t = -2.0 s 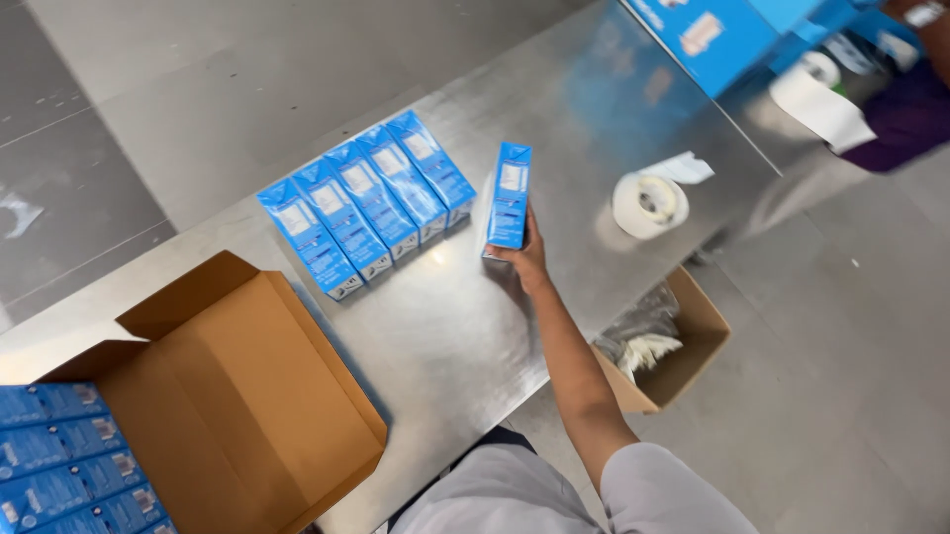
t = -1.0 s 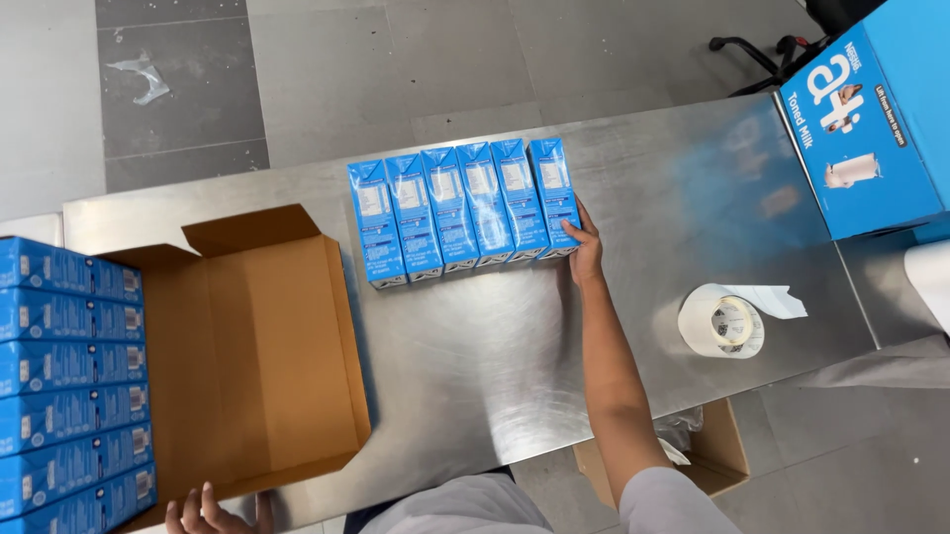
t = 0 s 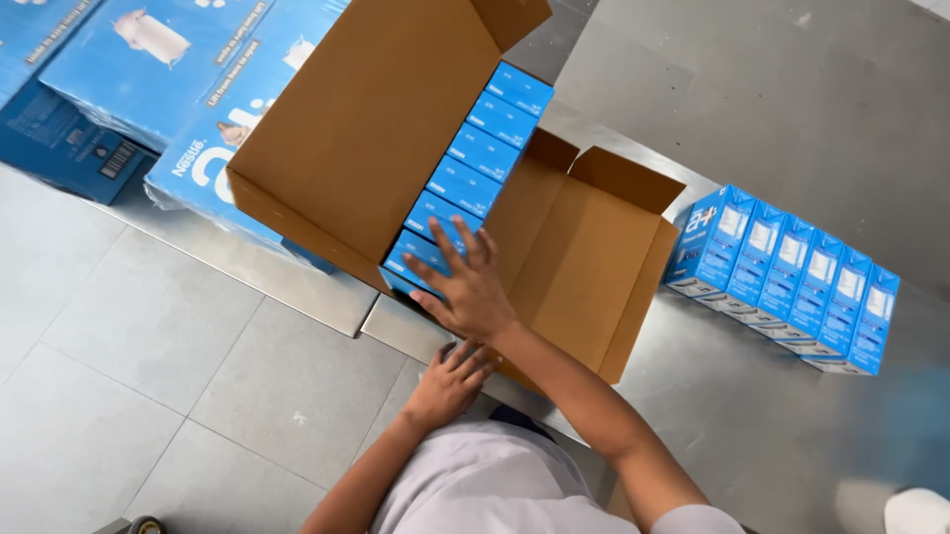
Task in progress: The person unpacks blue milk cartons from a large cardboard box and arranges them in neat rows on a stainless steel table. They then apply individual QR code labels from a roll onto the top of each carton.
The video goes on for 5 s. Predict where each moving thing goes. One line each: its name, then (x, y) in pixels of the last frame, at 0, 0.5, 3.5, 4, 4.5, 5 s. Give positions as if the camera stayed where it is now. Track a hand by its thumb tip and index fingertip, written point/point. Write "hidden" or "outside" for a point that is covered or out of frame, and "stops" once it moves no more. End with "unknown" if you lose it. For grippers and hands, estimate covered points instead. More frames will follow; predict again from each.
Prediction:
blue milk carton: (420, 267) (485, 312) (764, 395) (778, 393) (809, 404) (809, 404)
blue milk carton: (442, 223) (442, 223) (442, 223) (442, 223) (442, 223) (415, 218)
left hand: (478, 386)/(492, 358) (487, 399)/(496, 377) unknown
right hand: (411, 292)/(401, 257) (513, 344)/(552, 308) (757, 403)/(786, 410) (766, 406)/(801, 405) (712, 358)/(767, 348) (413, 253)/(414, 211)

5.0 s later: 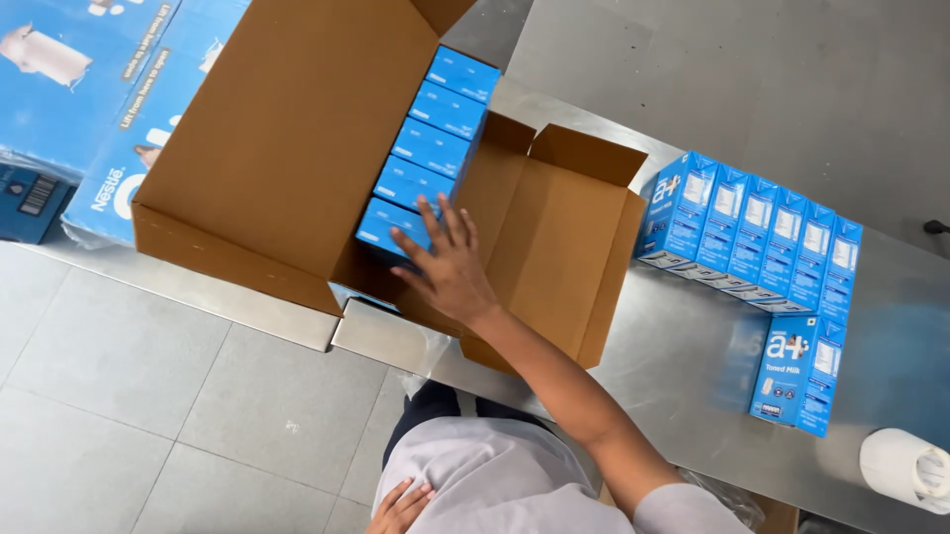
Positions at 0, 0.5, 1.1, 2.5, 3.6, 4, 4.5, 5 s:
blue milk carton: (395, 234) (470, 283) (650, 367) (744, 346) (787, 358) stops
blue milk carton: (414, 187) (414, 187) (414, 187) (414, 187) (414, 187) (449, 222) (579, 320) (712, 358)
left hand: (420, 514)/(428, 488) (444, 392)/(453, 369) (589, 382)/(610, 342) (705, 466)/(707, 389) (513, 390)/(493, 349) (450, 373)/(427, 342) (565, 368)/(562, 343) (620, 384)/(636, 338)
right hand: (397, 270)/(392, 230) (503, 321)/(526, 283) (703, 395)/(728, 361) (758, 419)/(756, 371) (460, 262)/(464, 215) (460, 252)/(484, 218) (610, 360)/(634, 333) (678, 375)/(727, 364)

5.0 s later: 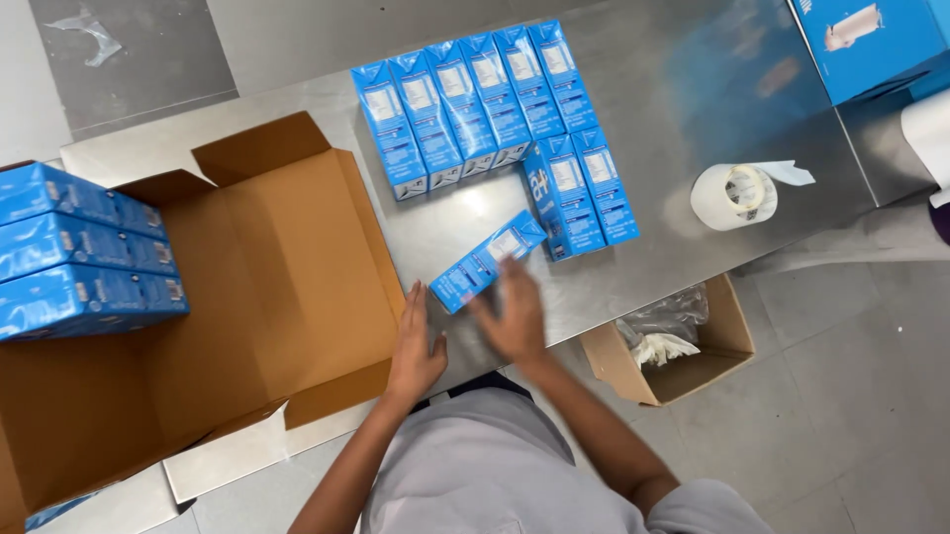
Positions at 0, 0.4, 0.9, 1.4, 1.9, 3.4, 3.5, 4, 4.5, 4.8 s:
blue milk carton: (488, 261) (507, 256) (540, 244) (539, 213) (540, 199) (554, 206) stops
blue milk carton: (86, 300) (86, 300) (86, 300) (86, 300) (86, 300) (86, 300) (86, 300) (127, 289) (280, 300) (437, 286)
left hand: (439, 335)/(420, 289) (462, 341)/(444, 287) (523, 365)/(509, 299) (564, 338)/(542, 275) (563, 323)/(541, 261) (494, 378)/(498, 326) (443, 411)/(446, 359) (296, 495)/(292, 441) (335, 425)/(335, 388) (382, 393)/(383, 365)
right hand: (471, 297)/(505, 256) (472, 307)/(497, 260) (541, 311)/(536, 259) (584, 271)/(555, 247) (578, 259)/(552, 234) (353, 220)/(350, 178) (243, 297)/(210, 250) (143, 311)/(122, 276) (328, 328)/(327, 275) (484, 293)/(472, 252)

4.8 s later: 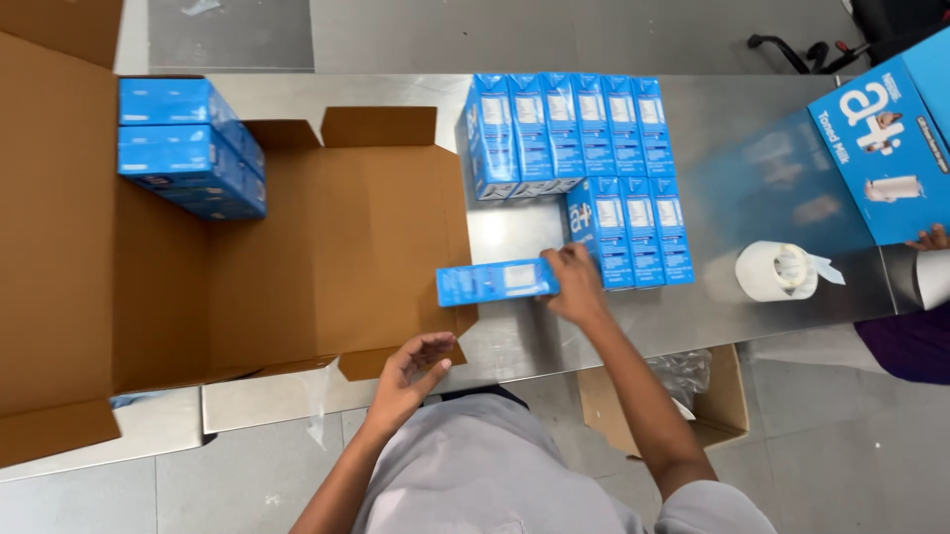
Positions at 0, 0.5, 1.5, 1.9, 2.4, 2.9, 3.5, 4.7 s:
blue milk carton: (497, 280) (526, 263) (564, 245) (568, 234) (587, 226) stops
blue milk carton: (187, 168) (187, 168) (187, 168) (187, 168) (187, 168) (207, 157) (384, 265) (530, 254)
left hand: (446, 364)/(449, 339) (486, 332)/(470, 275) (567, 360)/(553, 298) (592, 348)/(568, 290) (560, 343)/(556, 293) (369, 400)/(368, 382) (376, 360)/(378, 346) (519, 336)/(516, 297)
right hand: (540, 295)/(539, 255) (494, 302)/(523, 264) (588, 302)/(574, 269) (602, 297)/(581, 264) (569, 273)/(549, 239) (209, 202)/(189, 139) (427, 295)/(430, 252) (541, 312)/(540, 275)

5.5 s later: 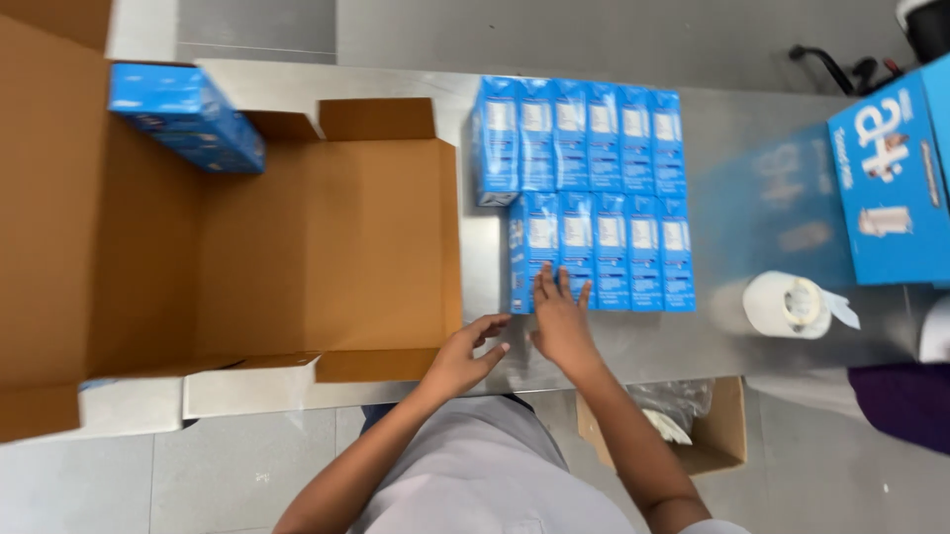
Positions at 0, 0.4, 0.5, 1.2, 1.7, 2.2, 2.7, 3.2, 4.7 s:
blue milk carton: (186, 114) (186, 114) (184, 121) (340, 307) (496, 342) (503, 305) (525, 296) (508, 254) (523, 258)
large open cardboard box: (208, 252) (208, 252) (208, 252) (208, 252) (208, 252) (208, 252) (208, 252) (208, 252) (180, 231)
left hand: (504, 349)/(504, 313) (335, 374)/(341, 355) (302, 385)/(310, 367) (322, 371)/(320, 353) (483, 367)/(467, 316) (521, 285)/(476, 272) (490, 298)/(477, 288) (377, 339)/(371, 328) (255, 360)/(251, 343)
right hand: (537, 328)/(537, 271) (245, 178)/(222, 99) (190, 160)/(164, 73) (325, 313)/(342, 262) (512, 354)/(520, 305) (528, 335)/(544, 289) (520, 359)/(528, 334) (498, 317)/(527, 286) (403, 320)/(446, 278)

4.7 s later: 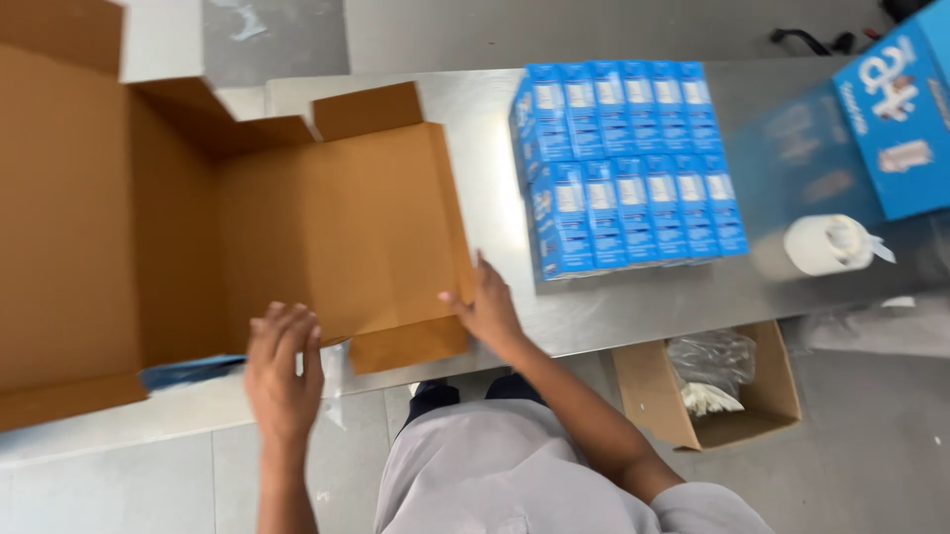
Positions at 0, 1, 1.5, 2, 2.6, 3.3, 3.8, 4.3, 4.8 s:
white label roll: (828, 245) (785, 233) (736, 247) (746, 261) (751, 254) (473, 292) (499, 303) (501, 305) (519, 304)
left hand: (319, 333)/(313, 317) (554, 324)/(542, 310) (592, 323)/(586, 310) (577, 308)/(572, 299) (592, 308)/(585, 300) (423, 324)/(423, 321) (499, 274)/(455, 255) (451, 303)/(450, 294) (398, 225)/(398, 215)
right hand: (443, 296)/(477, 252) (761, 239)/(793, 225) (722, 264)/(733, 259) (723, 279)/(736, 272) (741, 270)/(756, 259) (500, 305)/(490, 300) (509, 330)/(500, 325) (496, 340)/(504, 321) (504, 358)/(508, 327)

